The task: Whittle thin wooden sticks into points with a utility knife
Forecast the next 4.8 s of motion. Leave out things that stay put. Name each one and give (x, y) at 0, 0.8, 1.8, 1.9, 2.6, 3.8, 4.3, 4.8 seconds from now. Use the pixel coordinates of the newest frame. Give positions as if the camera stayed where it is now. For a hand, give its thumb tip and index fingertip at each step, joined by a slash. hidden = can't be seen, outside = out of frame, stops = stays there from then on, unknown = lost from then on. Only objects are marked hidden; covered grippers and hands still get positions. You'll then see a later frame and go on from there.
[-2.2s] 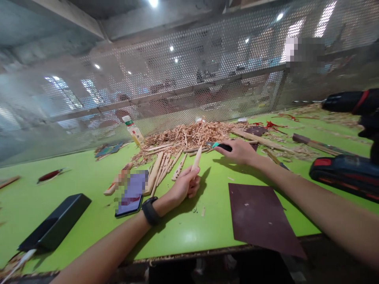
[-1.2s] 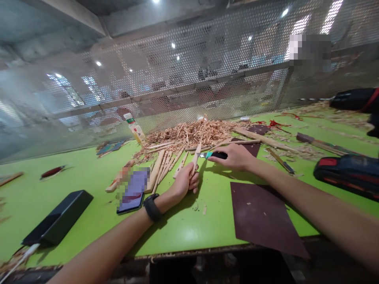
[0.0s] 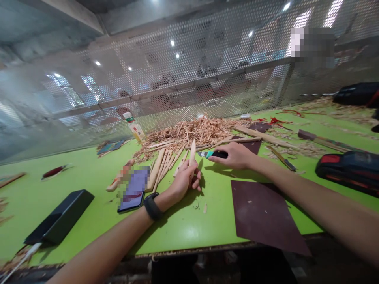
black and teal utility knife: (216, 154) (213, 159) (209, 159) (209, 159) (213, 150) (211, 162) (210, 162) (209, 158)
left hand: (202, 164)/(197, 167) (197, 158)/(197, 169) (200, 156)/(193, 172) (200, 156)/(193, 172) (197, 156)/(193, 166) (205, 162)/(198, 168) (204, 161)/(197, 168) (199, 157)/(194, 169)
right hand: (209, 159)/(212, 157) (206, 163)/(210, 164) (202, 163)/(206, 160) (202, 164)/(206, 160) (205, 153)/(210, 153) (204, 168)/(207, 168) (204, 166)/(205, 163) (203, 162)/(203, 156)

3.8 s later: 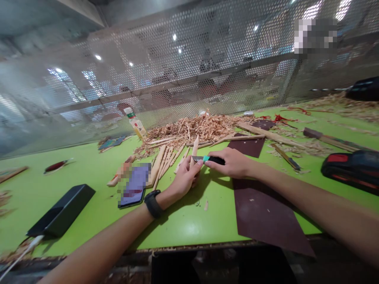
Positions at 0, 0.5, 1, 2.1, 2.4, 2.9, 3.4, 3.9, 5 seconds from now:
black and teal utility knife: (212, 159) (212, 159) (211, 155) (212, 159) (212, 160) (214, 152) (214, 153) (211, 158) (215, 150)
left hand: (206, 159)/(199, 165) (205, 158)/(198, 165) (201, 154)/(195, 165) (201, 158)/(194, 165) (203, 158)/(197, 165) (201, 155)/(195, 164) (191, 150)/(195, 160) (201, 163)/(194, 164) (196, 152)/(199, 158)
right hand: (205, 165)/(208, 165) (205, 163)/(206, 160) (205, 159)/(204, 153) (205, 163)/(208, 164) (204, 164)/(208, 165) (207, 154)/(210, 152) (206, 157)/(209, 155) (204, 163)/(208, 162) (207, 153)/(210, 151)

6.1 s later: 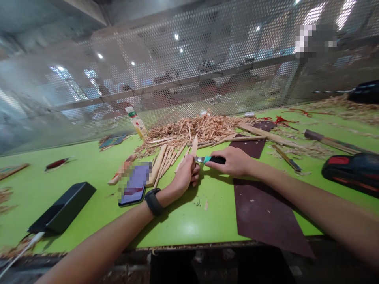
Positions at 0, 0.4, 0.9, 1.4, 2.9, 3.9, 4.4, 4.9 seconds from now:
black and teal utility knife: (213, 159) (212, 161) (211, 167) (211, 167) (212, 165) (212, 164) stops
left hand: (196, 152)/(195, 167) (196, 154)/(195, 167) (199, 154)/(199, 165) (202, 156)/(200, 165) (201, 157)/(198, 163) (194, 153)/(194, 164) (205, 159)/(196, 164) (203, 157)/(197, 165)
right hand: (206, 164)/(213, 165) (205, 166)/(211, 168) (204, 174)/(206, 174) (204, 173)/(206, 172) (205, 171)/(207, 168) (205, 170)/(207, 167) (206, 168)/(209, 165) (206, 167)/(209, 165)

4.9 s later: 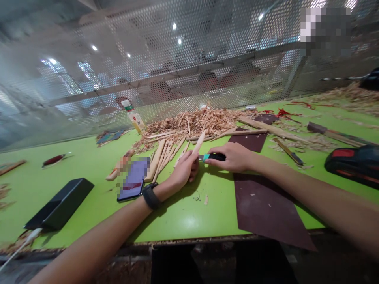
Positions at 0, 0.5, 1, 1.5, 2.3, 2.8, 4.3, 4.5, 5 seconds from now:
black and teal utility knife: (213, 156) (214, 153) (218, 144) (214, 148) (215, 149) (211, 154) (219, 137) (227, 130) (214, 149)
left hand: (202, 151)/(196, 160) (201, 152)/(195, 158) (192, 148)/(196, 157) (195, 150)/(195, 158) (191, 149)/(195, 156) (190, 144)/(194, 159) (196, 150)/(194, 161) (198, 151)/(197, 162) (207, 154)/(202, 157)
right hand: (206, 161)/(209, 160) (208, 159)/(210, 157) (211, 148)/(213, 146) (209, 152)/(208, 147) (208, 153)/(210, 150) (204, 160)/(209, 157) (214, 139)/(215, 140) (219, 131)/(223, 132) (206, 153)/(209, 150)

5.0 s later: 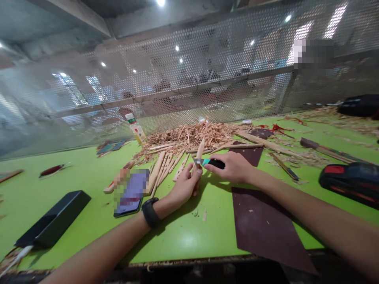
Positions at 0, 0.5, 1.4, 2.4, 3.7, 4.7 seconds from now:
black and teal utility knife: (213, 163) (212, 165) (219, 152) (214, 161) stops
left hand: (206, 169)/(201, 171) (197, 161)/(195, 171) (197, 165)/(196, 174) (197, 165)/(194, 175) (202, 167)/(200, 175) (195, 167)/(194, 176)
right hand: (205, 166)/(208, 163) (205, 169)/(209, 167) (211, 155)/(214, 155) (207, 164)/(210, 163) (205, 169)/(210, 168) (207, 165)/(211, 165)

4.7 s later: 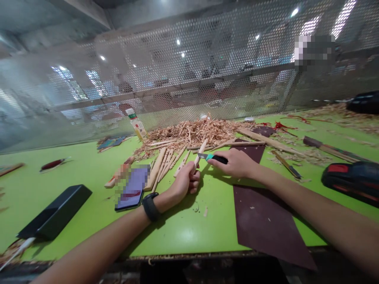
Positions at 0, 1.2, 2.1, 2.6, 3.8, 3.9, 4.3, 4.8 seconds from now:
black and teal utility knife: (216, 158) (221, 149) (228, 142) (210, 162) (221, 144) (219, 149) (212, 160) (221, 144)
left hand: (196, 163)/(195, 172) (198, 158)/(199, 171) (202, 160)/(198, 177) (194, 155)/(193, 172) (195, 155)/(194, 173) (194, 154)/(194, 172) (196, 154)/(194, 173) (201, 158)/(200, 171)
right hand: (209, 162)/(212, 162) (213, 151)/(217, 152) (219, 143)/(223, 147) (204, 166)/(210, 167) (216, 146)/(219, 148) (212, 152)/(215, 153) (206, 162)/(212, 163) (215, 144)/(216, 146)

